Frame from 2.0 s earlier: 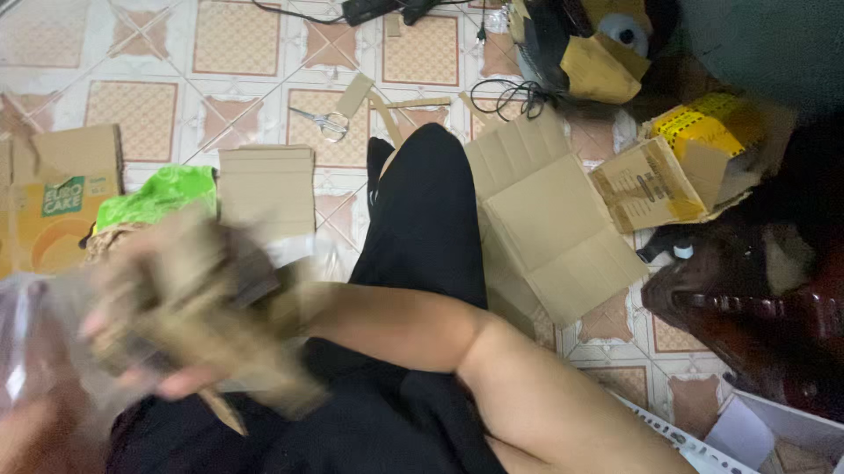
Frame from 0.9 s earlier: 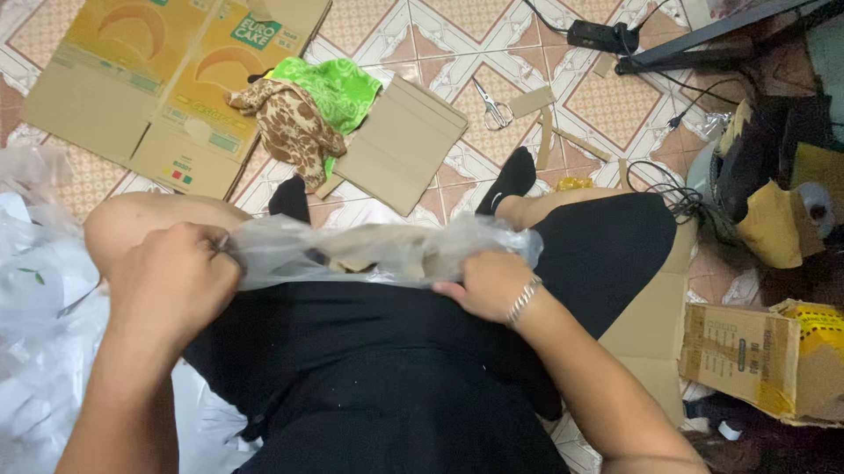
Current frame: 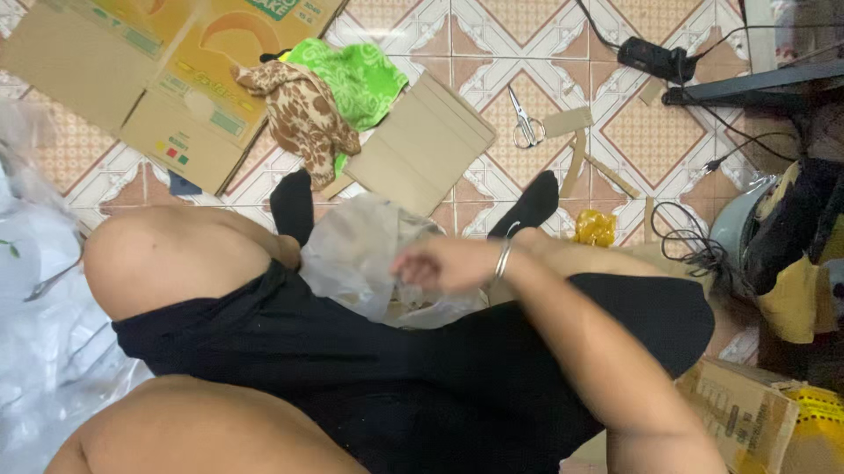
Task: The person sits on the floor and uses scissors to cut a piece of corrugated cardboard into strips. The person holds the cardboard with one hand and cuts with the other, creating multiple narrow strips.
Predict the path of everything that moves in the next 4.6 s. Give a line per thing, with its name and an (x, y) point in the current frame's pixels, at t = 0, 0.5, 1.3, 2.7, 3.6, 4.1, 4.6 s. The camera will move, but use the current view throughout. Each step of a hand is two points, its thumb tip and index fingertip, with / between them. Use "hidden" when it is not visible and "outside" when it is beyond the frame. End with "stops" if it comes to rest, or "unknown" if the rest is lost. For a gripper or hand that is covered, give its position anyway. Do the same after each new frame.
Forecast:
bunch of cardboard scraps: (406, 244) (422, 230) stops
creased corrugated cardboard sheet: (419, 145) (411, 109) (331, 41) outside outside outside outside
narrow cardboard strip: (336, 186) (336, 186) hidden (462, 56) (413, 93) (407, 94) (479, 68)
left hand: (416, 314)/(431, 289) (431, 138)/(440, 137) (331, 63)/(322, 63) (380, 32)/(433, 33) (382, 51)/(411, 66) (363, 45)/(398, 47) (329, 28)/(357, 16)
right hand: (421, 279)/(394, 264) (415, 161)/(438, 169) (375, 113)/(373, 92) (436, 85)/(447, 42) (396, 102)/(403, 51) (417, 86)/(426, 65) (459, 66)/(460, 73)

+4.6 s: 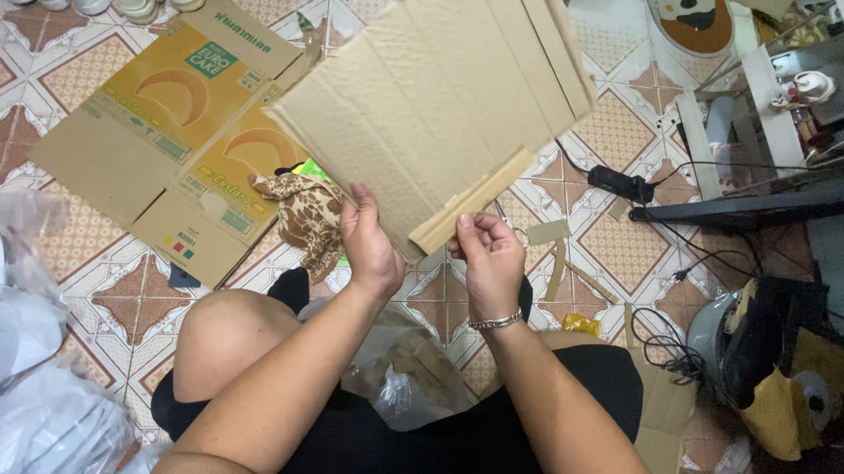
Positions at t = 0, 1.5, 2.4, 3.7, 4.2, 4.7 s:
creased corrugated cardboard sheet: (429, 112) (493, 116) (484, 125) (438, 128) (416, 123) (401, 105)
narrow cardboard strip: (472, 200) (462, 222) (453, 228) (373, 216) (346, 208) (348, 204)
left hand: (354, 187)/(378, 176) (437, 215)/(399, 168) (435, 219)/(397, 167) (418, 200)/(425, 203) (395, 192)/(403, 196) (393, 186)/(403, 191)
right hand: (464, 219)/(465, 222) (513, 196)/(512, 198) (508, 199)/(495, 207) (453, 212)/(447, 217) (530, 186)/(541, 174) (536, 173)/(544, 167)

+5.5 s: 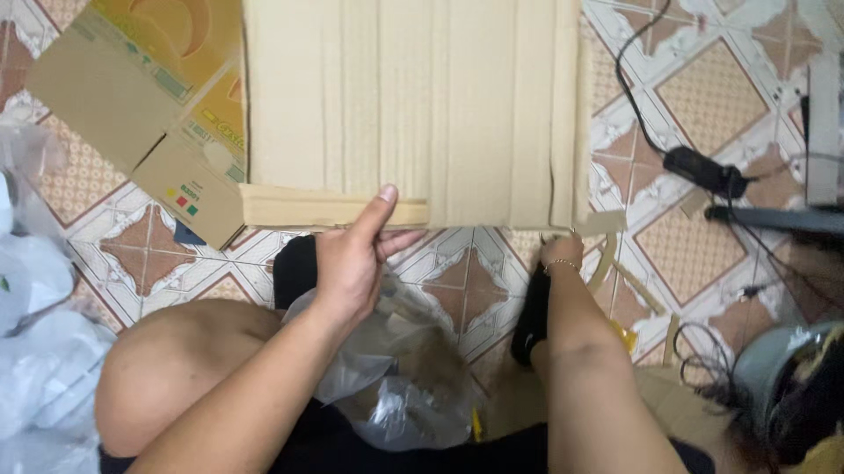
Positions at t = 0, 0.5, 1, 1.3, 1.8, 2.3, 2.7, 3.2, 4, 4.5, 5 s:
creased corrugated cardboard sheet: (415, 112) (435, 113) (417, 59) (431, 97) (426, 146) (422, 161) (447, 176) (458, 194) (461, 178) (484, 181) (469, 178)
narrow cardboard strip: (335, 208) (353, 210) (350, 196) (355, 223) (348, 246) (341, 247) (353, 256) (362, 271) (359, 281) (364, 307) (366, 314)
metal scissors: hidden (530, 240) (505, 266) (482, 315) (469, 288) (470, 284) (474, 291) (484, 283) (491, 280) (508, 263) (507, 257)
left hand: (387, 192)/(403, 195) (406, 192)/(416, 194) (402, 179)/(421, 170) (405, 212)/(418, 199) (408, 234)/(426, 236) (403, 234)/(420, 233) (419, 252)/(435, 256) (429, 269)/(439, 274) (429, 283)/(439, 287) (442, 303)/(442, 314) (439, 306)/(444, 313)
right hand: (546, 243)/(551, 242) (518, 238)/(533, 247) (491, 286)/(501, 285) (480, 353)/(454, 328) (472, 303)/(440, 314) (451, 305)/(447, 339) (492, 296)/(449, 335) (487, 298)/(454, 334) (500, 297)/(455, 338) (501, 287)/(461, 319) (547, 273)/(478, 308)

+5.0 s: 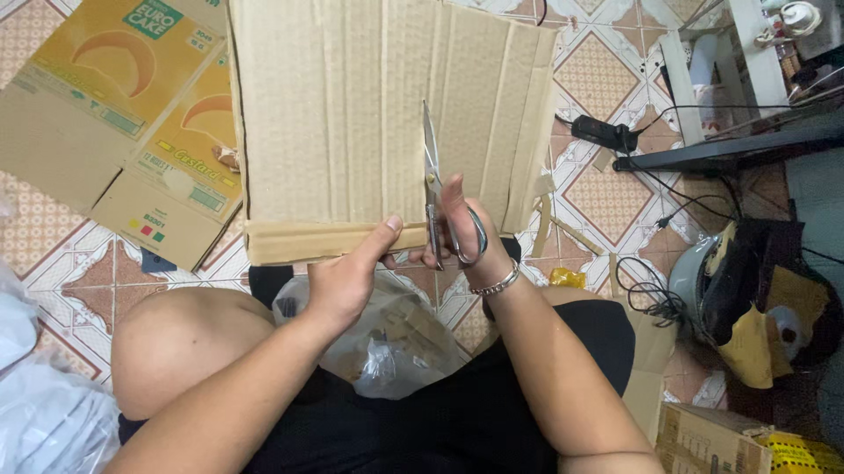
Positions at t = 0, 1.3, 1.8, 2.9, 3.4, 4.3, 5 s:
creased corrugated cardboard sheet: (389, 118) (388, 116) (378, 106) (354, 109) (346, 125) (388, 168) (369, 189)
narrow cardboard strip: (336, 242) (343, 245) (342, 230) (345, 248) (354, 263) (277, 162) (248, 168)
metal scissors: (434, 182) (443, 172) (450, 177) (457, 183) (452, 171) (485, 185) (462, 190)
left hand: (391, 221)/(397, 232) (395, 220)/(391, 224) (395, 217)/(397, 213) (402, 234)/(405, 237) (410, 246)/(413, 252) (317, 170)/(314, 147) (341, 199)/(330, 165)
right hand: (461, 177)/(425, 234) (462, 168)/(432, 211) (453, 172)/(430, 204) (465, 176)/(422, 198) (446, 177)/(447, 221) (468, 191)/(480, 223) (464, 200)/(463, 234)

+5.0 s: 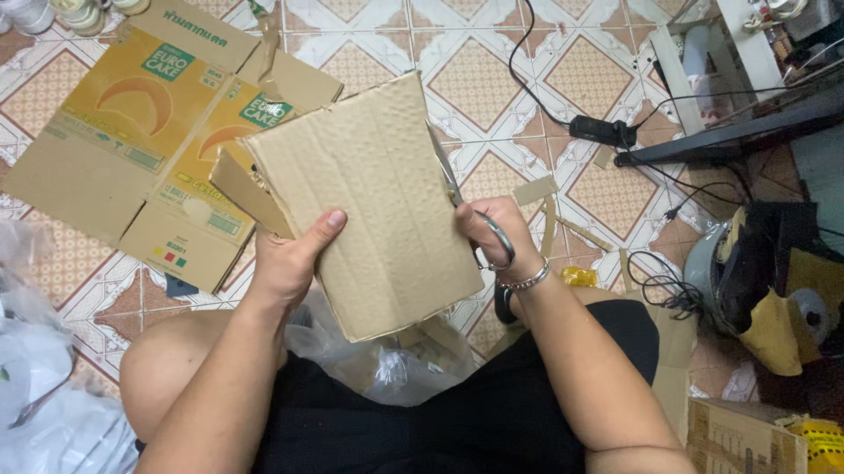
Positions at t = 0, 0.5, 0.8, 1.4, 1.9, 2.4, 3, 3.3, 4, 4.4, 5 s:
creased corrugated cardboard sheet: (367, 204) (359, 204) (316, 119) (471, 169) (354, 112) (312, 110) (330, 126) (331, 130) (353, 136) (341, 137) (325, 134)
narrow cardboard strip: (251, 194) (244, 170) (160, 175) (289, 215) (268, 209) (280, 213) (292, 219) (295, 221) (303, 221) (309, 217) (313, 216)
metal scissors: (458, 198) (451, 203) (482, 195) (621, 144) (647, 121) (398, 257) (399, 228) (400, 227) (409, 226) stops
left hand: (339, 216)/(328, 185) (327, 198)/(311, 166) (257, 166)/(248, 144) (298, 205)/(334, 213) (326, 195)/(326, 194) (317, 176)/(325, 177) (353, 189)/(349, 196) (354, 192)/(353, 200) (368, 200)/(363, 208) (374, 203)/(372, 218) (372, 206)/(367, 208)
right hand: (459, 207)/(463, 240) (438, 216)/(452, 247) (467, 211)/(476, 225) (565, 196)/(555, 148) (584, 140)/(604, 147) (391, 271)/(396, 285) (399, 234)/(391, 258) (391, 234)/(395, 268) (396, 235)/(405, 268) (408, 221)/(406, 263) (398, 223)/(407, 257)

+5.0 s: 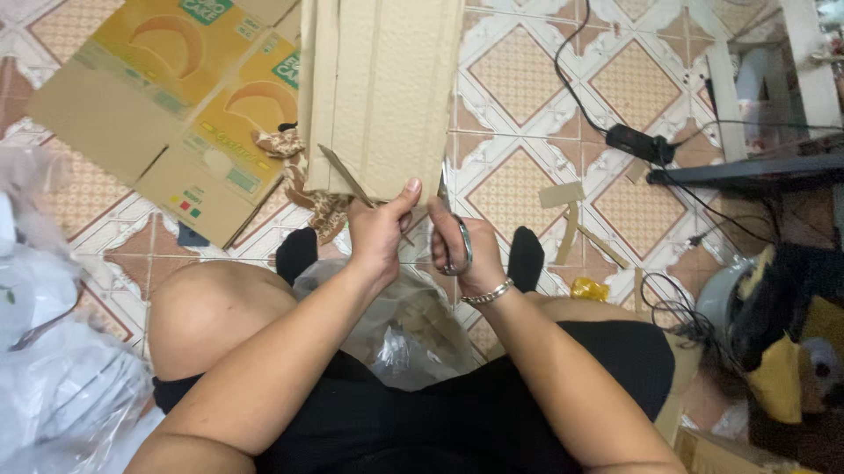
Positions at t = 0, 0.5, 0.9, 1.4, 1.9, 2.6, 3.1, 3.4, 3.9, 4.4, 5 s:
creased corrugated cardboard sheet: (380, 99) (394, 88) (391, 108) (524, 201) (501, 208) (439, 211) (449, 211) (446, 193) (445, 193) (388, 136) (408, 127)
narrow cardboard strip: (353, 182) (352, 166) (360, 160) (451, 193) (472, 184) (516, 192) (441, 227) (410, 248) (416, 251) (405, 230) (394, 207)
metal scissors: (446, 211) (508, 194) (512, 204) (499, 206) (543, 185) (590, 171) (472, 216) (428, 233) (432, 230) (505, 223) (503, 204)
left hand: (414, 182)/(408, 182) (405, 178)/(392, 173) (404, 181)/(390, 178) (449, 236)/(451, 204) (444, 249)/(448, 191) (379, 170)/(369, 150) (376, 154)/(420, 162) (370, 146)/(415, 150) (408, 165)/(420, 156) (310, 135)/(312, 119) (319, 145)/(328, 122)
right hand: (437, 203)/(440, 239) (507, 179)/(478, 207) (477, 196)/(473, 212) (456, 204)/(463, 207) (500, 176)/(509, 172) (532, 180)/(544, 164) (468, 223)/(458, 206) (442, 237)/(426, 223) (451, 233)/(433, 221) (455, 216)/(480, 211) (455, 218)/(470, 222)

